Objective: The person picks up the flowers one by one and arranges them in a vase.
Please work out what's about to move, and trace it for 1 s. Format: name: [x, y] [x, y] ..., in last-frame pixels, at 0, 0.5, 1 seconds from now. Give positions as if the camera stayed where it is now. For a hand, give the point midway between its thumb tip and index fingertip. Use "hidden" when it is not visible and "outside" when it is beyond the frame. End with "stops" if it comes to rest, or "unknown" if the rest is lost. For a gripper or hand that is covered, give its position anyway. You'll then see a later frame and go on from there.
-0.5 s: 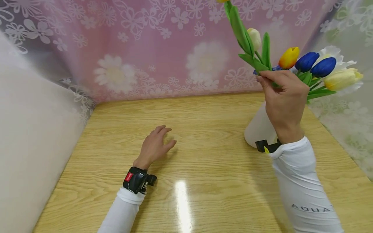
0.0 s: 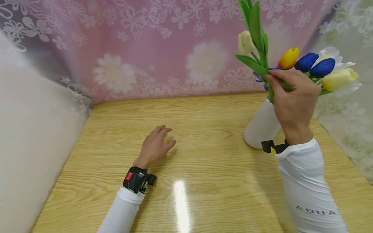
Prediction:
pale yellow tulip with green leaves: [256, 27] [289, 23] [271, 50]
right hand: [271, 73] [282, 73] [276, 92]

